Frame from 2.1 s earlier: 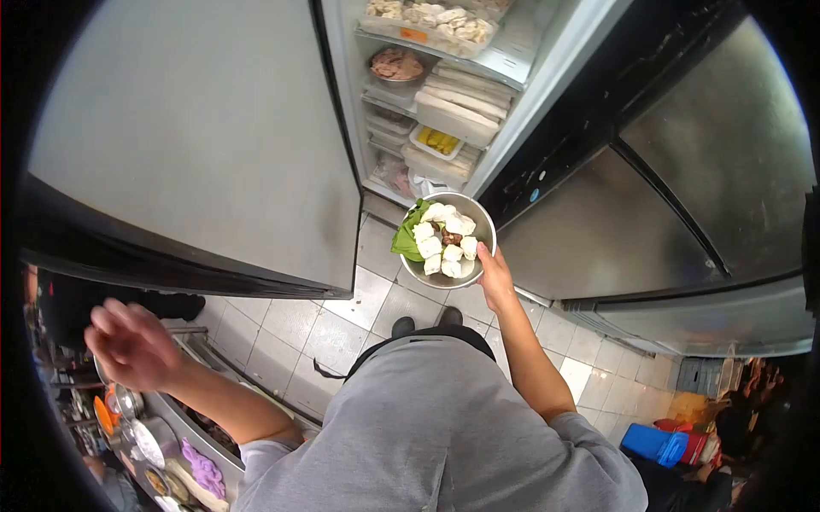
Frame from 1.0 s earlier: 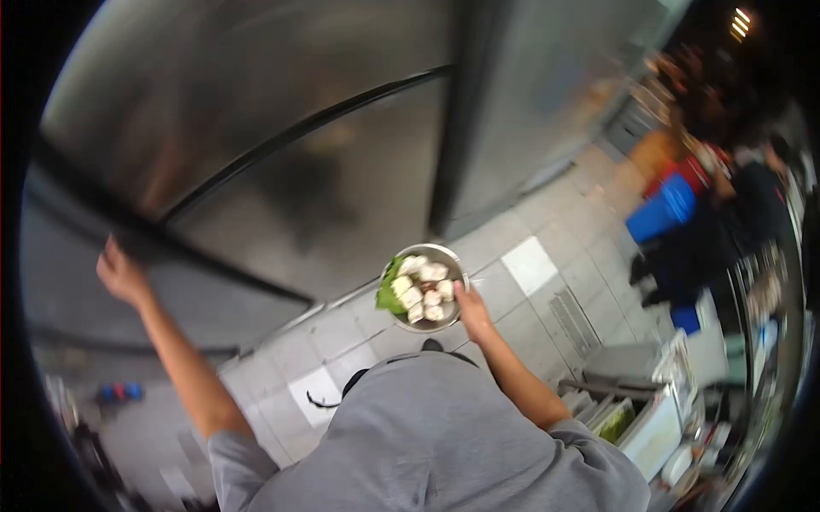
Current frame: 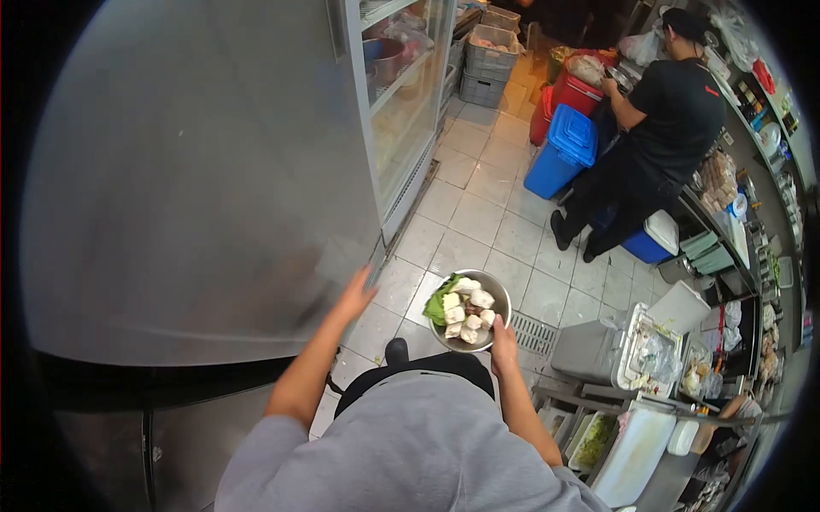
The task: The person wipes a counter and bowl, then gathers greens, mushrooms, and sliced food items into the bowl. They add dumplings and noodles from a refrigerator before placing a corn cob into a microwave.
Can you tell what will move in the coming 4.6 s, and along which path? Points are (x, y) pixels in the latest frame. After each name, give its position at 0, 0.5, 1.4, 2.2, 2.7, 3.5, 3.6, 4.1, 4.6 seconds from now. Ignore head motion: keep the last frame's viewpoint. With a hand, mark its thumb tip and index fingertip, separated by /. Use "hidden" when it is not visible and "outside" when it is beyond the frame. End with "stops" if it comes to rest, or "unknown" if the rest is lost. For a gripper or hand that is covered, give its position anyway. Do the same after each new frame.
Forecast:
steel bowl of dumplings and greens: (470, 311) (565, 223) (501, 203) (428, 235) (441, 243) (439, 227) (439, 230) (446, 232) (450, 228)
glass refrigerator door: (404, 96) (405, 87) (521, 43) stops
left hand: (376, 290)/(369, 266) (408, 107)/(379, 114) (478, 205)/(477, 204) (426, 251)/(413, 251) (452, 257)/(436, 263) (446, 241)/(433, 245) (446, 244)/(433, 248) (453, 248)/(439, 251) (458, 242)/(443, 247)
right hand: (498, 317)/(490, 316) (588, 223)/(579, 224) (520, 178)/(514, 190) (414, 123)/(408, 121) (409, 135)/(403, 133) (407, 134)/(395, 134) (408, 134)/(397, 135) (400, 129)/(390, 123) (390, 126)/(383, 123)

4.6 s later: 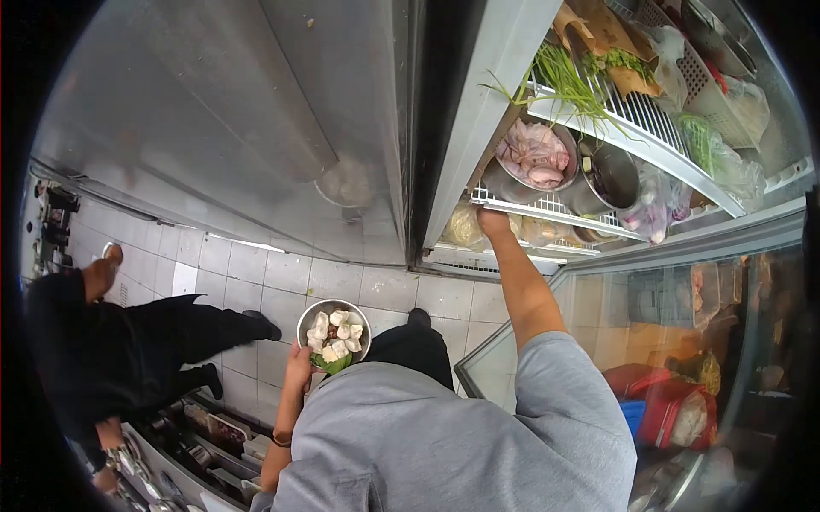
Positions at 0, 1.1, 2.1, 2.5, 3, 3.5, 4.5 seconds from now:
steel bowl of dumplings and greens: (334, 334) (347, 350) (351, 334) (365, 337) (368, 333) (378, 319) (366, 328)
plastic bag of noodles: hidden hidden hidden (477, 242) (511, 238) (522, 251) (364, 332)
left hand: (310, 349)/(309, 332) (326, 368)/(323, 350) (331, 353)/(327, 334) (341, 353)/(339, 336) (343, 348)/(343, 329) (352, 332)/(354, 314) (342, 337)/(344, 325)
right hand: (477, 204)/(478, 194) (483, 228)/(480, 220) (475, 250)/(464, 225) (466, 249)/(468, 232) (518, 233)/(522, 229) (533, 257)/(532, 248) (492, 241)/(489, 239)

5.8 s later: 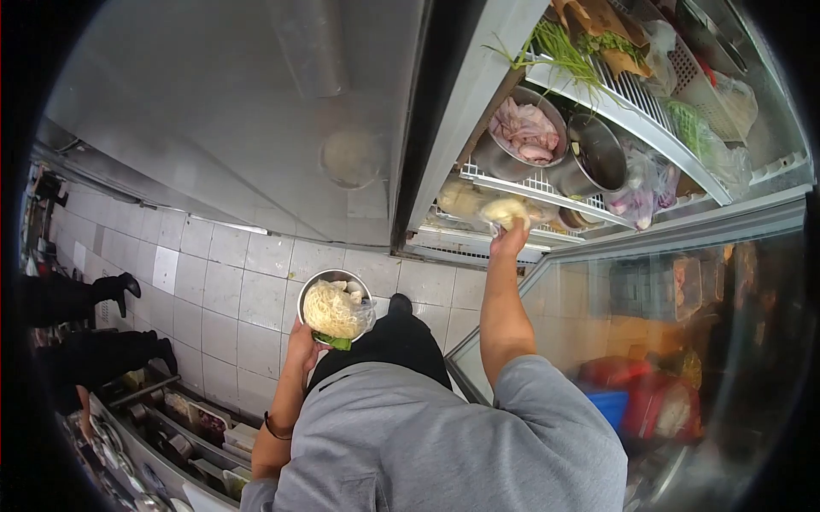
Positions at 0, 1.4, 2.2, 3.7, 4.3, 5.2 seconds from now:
steel bowl of dumplings and greens: (334, 306) (209, 394) (133, 356) (51, 236) hidden hidden
glass refrigerator door: (660, 339) (660, 339) (317, 361) hidden hidden hidden
plastic bag of noodles: (334, 308) (207, 399) (133, 361) (51, 235) hidden hidden
plastic bag of noodles: (505, 212) (214, 384) (129, 343) (47, 229) hidden hidden
left hand: (314, 321)/(314, 306) (196, 398)/(202, 388) (127, 367)/(131, 361) (50, 240)/(51, 237) (46, 246)/(47, 244) (47, 241)/(49, 237)
right hand: (517, 216)/(522, 212) (397, 429)/(404, 422) (286, 383)/(291, 381) (50, 202)/(52, 193) (87, 162)/(89, 160) (84, 167)/(85, 162)

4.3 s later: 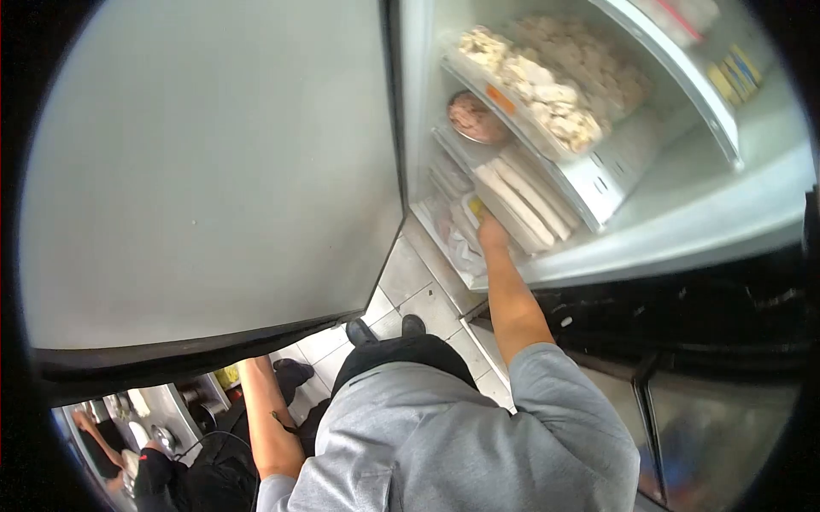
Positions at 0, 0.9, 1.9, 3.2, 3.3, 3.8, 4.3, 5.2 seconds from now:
steel bowl of dumplings and greens: hidden hidden (300, 346) (206, 173) (204, 153) (197, 74) (183, 61) (158, 42)
solid gray freezer door: (218, 179) (218, 179) (374, 277) outside outside hidden hidden hidden
plastic bag of noodles: hidden hidden (283, 347) (196, 167) (195, 148) (191, 72) (180, 58) (157, 39)
plastic bag of noodles: hidden hidden (291, 303) (201, 158) (201, 140) (199, 66) (181, 60) (153, 43)
yellow corn cob: hidden (470, 209) (428, 401) (290, 139) (282, 116) (265, 56) (235, 15) (235, 1)
left hand: (241, 308)/(245, 297) (244, 279)/(252, 269) (267, 364)/(275, 350) (186, 175)/(191, 171) (183, 157)/(188, 154) (184, 75)/(186, 76) (175, 61)/(177, 62) (157, 40)/(155, 43)
right hand: (483, 218)/(484, 209) (469, 217)/(476, 206) (416, 405)/(418, 397) (284, 146)/(290, 145) (273, 123)/(279, 122) (259, 59)/(263, 60) (232, 18)/(235, 17) (233, 3)/(235, 2)

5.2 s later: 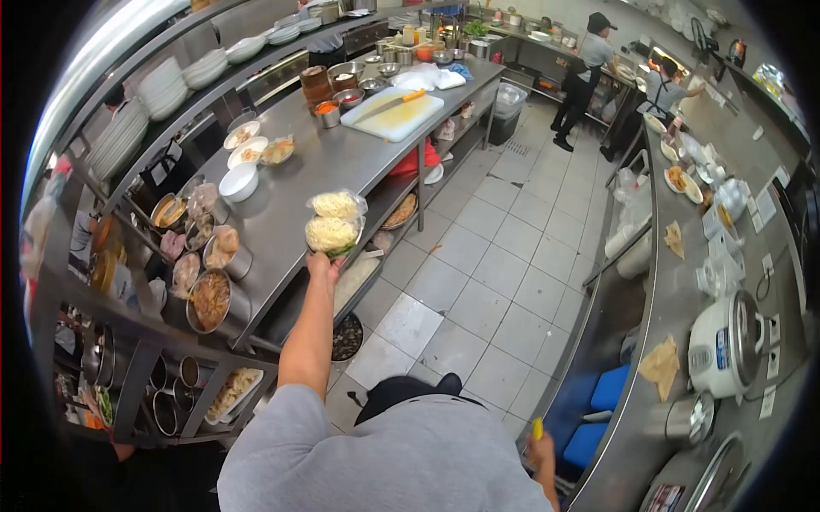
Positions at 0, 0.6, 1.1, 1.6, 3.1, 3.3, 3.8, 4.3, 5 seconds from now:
steel bowl of dumplings and greens: (333, 239) (352, 134) hidden hidden hidden (375, 123) stops
plastic bag of noodles: (331, 233) (367, 118) hidden hidden (391, 104) (391, 104) (391, 104) (387, 103) (363, 95)
plastic bag of noodles: (336, 205) (362, 111) hidden hidden (382, 99) (382, 99) (382, 99) (380, 100) (341, 85)
yellow corn cob: (537, 435) (643, 216) (767, 191) (806, 224) hidden hidden hidden hidden hidden
left hand: (323, 245)/(320, 237) (362, 119)/(361, 118) (457, 84)/(457, 85) (598, 76)/(596, 80) (575, 113)/(572, 114) (552, 109)/(550, 112) (400, 95)/(389, 96) (394, 104)/(382, 87) (360, 83)/(348, 79)
right hand: (528, 437)/(533, 436) (641, 208)/(644, 211) (769, 182)/(770, 187) unknown

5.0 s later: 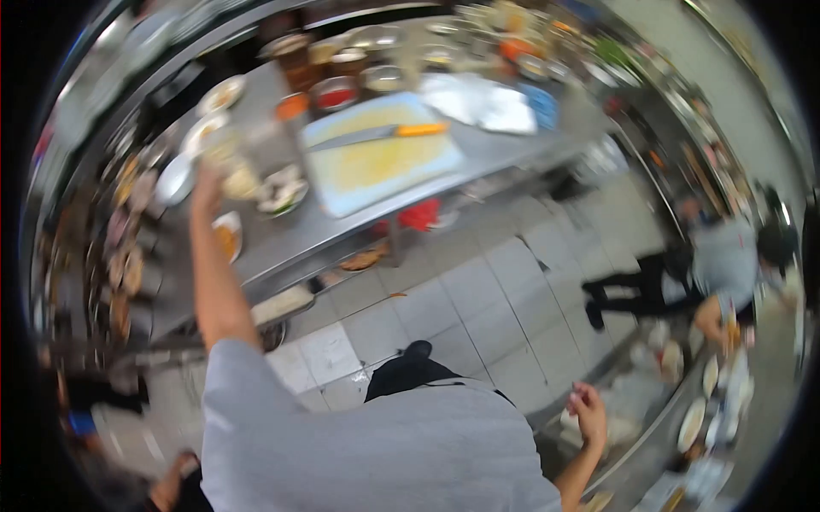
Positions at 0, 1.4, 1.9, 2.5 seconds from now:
plastic bag of noodles: (240, 182) (620, 509) (625, 510) (641, 507)
plastic bag of noodles: (223, 147) outside outside outside
left hand: (226, 172)/(220, 151) outside outside outside

